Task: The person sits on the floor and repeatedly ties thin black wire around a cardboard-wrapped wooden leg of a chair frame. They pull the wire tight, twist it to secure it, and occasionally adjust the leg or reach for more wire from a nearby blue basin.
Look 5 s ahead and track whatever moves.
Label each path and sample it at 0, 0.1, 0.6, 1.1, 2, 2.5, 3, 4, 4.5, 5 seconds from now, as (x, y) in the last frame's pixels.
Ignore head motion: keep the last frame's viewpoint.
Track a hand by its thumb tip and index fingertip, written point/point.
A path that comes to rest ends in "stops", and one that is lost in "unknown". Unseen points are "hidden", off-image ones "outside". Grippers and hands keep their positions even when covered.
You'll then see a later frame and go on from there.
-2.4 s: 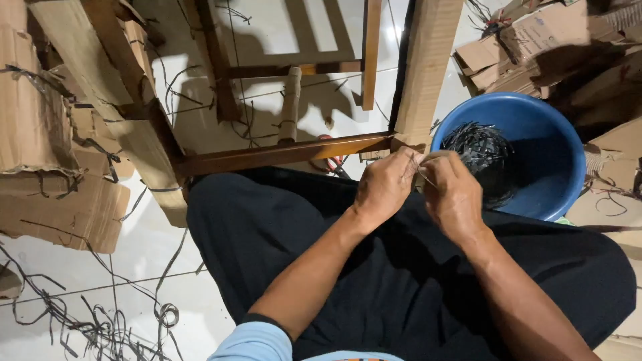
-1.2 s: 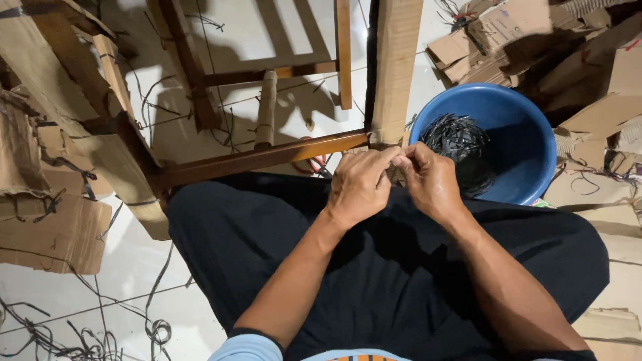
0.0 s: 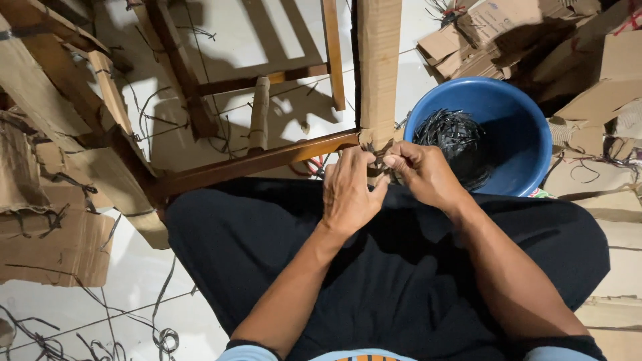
black wire tie: (378, 160) (376, 157) (380, 154) (384, 158) (382, 154) (398, 147) (405, 141) (400, 142) (388, 143) (387, 139)
left hand: (383, 181)/(373, 160) (386, 177)/(376, 165) (363, 165)/(359, 171) (367, 167)/(369, 171) (365, 153)/(368, 163) (385, 154)/(391, 161) (396, 152)/(400, 148) (396, 150)/(398, 153) (390, 148)/(383, 136) (384, 147)/(378, 134)
right hand: (384, 159)/(390, 167) (383, 157)/(388, 167) (409, 160)/(415, 145) (407, 144)/(414, 159) (406, 117)/(408, 135) (417, 123)/(416, 146) (416, 138)/(420, 159) (396, 154)/(407, 161) (408, 162)/(405, 169) (390, 155)/(391, 147)

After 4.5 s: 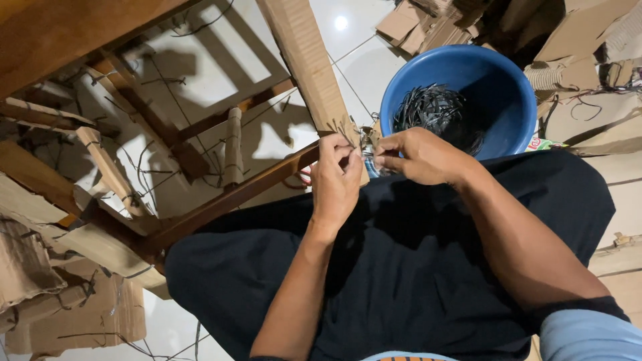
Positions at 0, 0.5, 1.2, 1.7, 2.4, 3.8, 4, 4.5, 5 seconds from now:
black wire tie: (353, 146) (351, 144) (357, 151) (352, 154) (353, 161) (358, 155) (361, 154) (362, 153) (354, 149)
left hand: (356, 151)/(347, 141) (351, 151)/(342, 141) (356, 165)/(336, 139) (354, 169)/(330, 142) (353, 169)/(340, 152) (356, 174)/(352, 163) (362, 162)/(361, 154) (358, 160)/(360, 157) (353, 157)/(358, 154)
right hand: (378, 160)/(378, 167) (358, 158)/(357, 150) (359, 151)/(369, 147) (361, 153)/(356, 154) (360, 163)/(367, 170) (367, 152)/(367, 161) (365, 157)/(364, 162) (365, 154)/(371, 149) (364, 150)/(363, 147)

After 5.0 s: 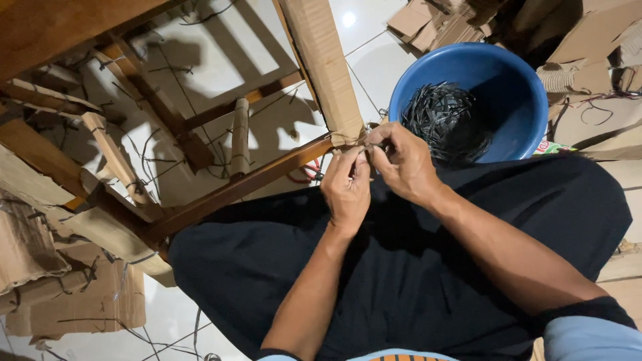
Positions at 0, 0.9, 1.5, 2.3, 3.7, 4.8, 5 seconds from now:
black wire tie: (362, 143) (356, 150) (366, 149) (362, 149) (387, 132) (383, 136) (385, 138)
left hand: (360, 151)/(366, 148) (338, 152)/(348, 158) (356, 149)/(365, 156) (353, 150)/(356, 165) (377, 133)/(368, 139) (380, 134)/(377, 137) (377, 136)/(374, 136)
right hand: (371, 145)/(371, 142) (376, 147)/(374, 148) (389, 150)/(386, 144) (383, 121)/(385, 132) (400, 103)/(401, 124) (387, 142)/(387, 147) (390, 150)/(391, 158)

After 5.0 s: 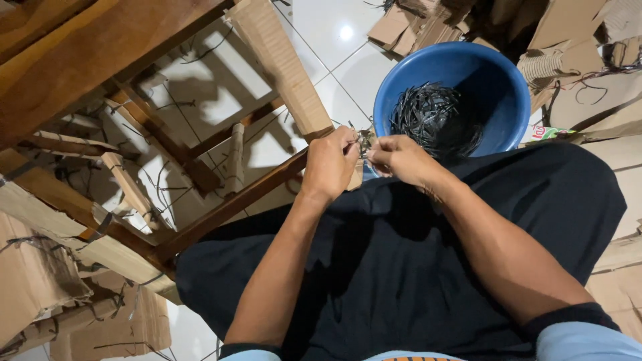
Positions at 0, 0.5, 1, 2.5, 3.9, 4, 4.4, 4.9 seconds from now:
black wire tie: (363, 145) (359, 142) (358, 147) (354, 153) (344, 156) stops
left hand: (355, 144)/(353, 145) (355, 145)/(352, 145) (350, 155)/(339, 125) (350, 158)/(352, 148) (347, 174)/(351, 165) (346, 172)/(350, 165) (338, 169)/(340, 160) (329, 169)/(333, 169)
right hand: (371, 156)/(373, 163) (358, 155)/(358, 140) (358, 149)/(369, 142) (351, 153)/(353, 159) (350, 156)/(352, 162) (351, 157)/(351, 160) (358, 150)/(359, 150) (360, 144)/(365, 148)

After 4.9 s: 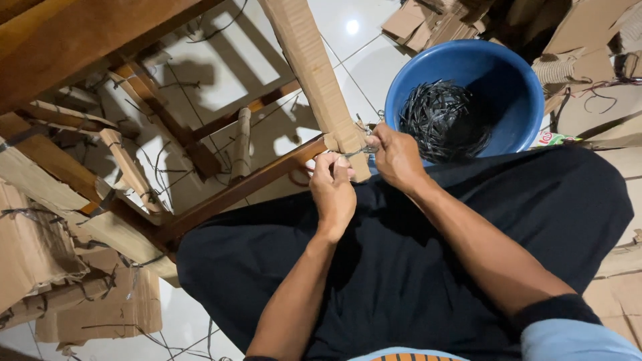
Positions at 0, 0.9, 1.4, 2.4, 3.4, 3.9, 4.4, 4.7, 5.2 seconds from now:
black wire tie: hidden hidden hidden hidden hidden (445, 97) (489, 21) outside outside
wooden chair frame with cardboard-wrapped legs: (197, 103) (171, 114) (167, 117) (167, 105) (194, 91) (183, 85) (178, 89) (175, 94) (179, 89)
left hand: (339, 161)/(344, 161) (300, 52)/(286, 58) (281, 39)/(297, 32) (318, 40)/(286, 48) (321, 43)/(300, 79) (324, 61)/(293, 70) (322, 41)/(292, 54) (321, 42)/(290, 48) (321, 42)/(287, 50)
right hand: (371, 138)/(376, 143) (299, 109)/(314, 54) (297, 104)/(309, 58) (312, 109)/(320, 76) (439, 105)/(447, 106) (445, 96)/(446, 93) (498, 4)/(501, 12) outside outside

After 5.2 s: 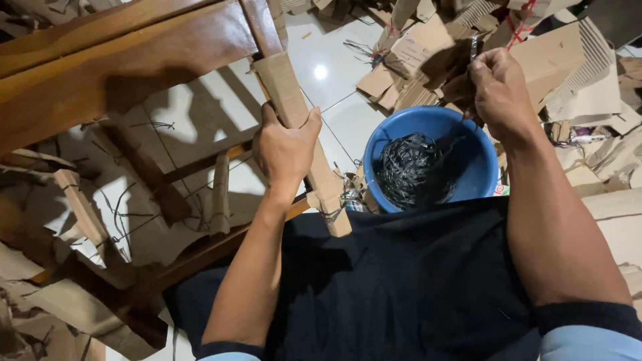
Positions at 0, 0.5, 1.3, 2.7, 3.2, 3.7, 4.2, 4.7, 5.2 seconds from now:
black wire tie: (470, 80) (467, 89) (430, 91) (281, 100) (307, 97) (300, 87) (297, 105) (303, 101) (270, 81)
wooden chair frame with cardboard-wrapped legs: (171, 148) (176, 147) (172, 149) (140, 164) stops
left hand: (316, 110)/(281, 113) (317, 110)/(283, 115) (316, 109)/(283, 115) (222, 105)/(242, 113) (299, 77)/(309, 96) (294, 106)/(290, 91) (290, 103)/(301, 96) (290, 98)/(302, 102) (283, 88)/(290, 105)
right hand: (478, 61)/(471, 70) (467, 76)/(467, 74) (422, 74)/(422, 79) (306, 85)/(300, 93) (301, 97)/(292, 105) (299, 91)/(304, 107) (311, 116)/(303, 104) (314, 79)/(307, 81) (308, 99)/(314, 101)

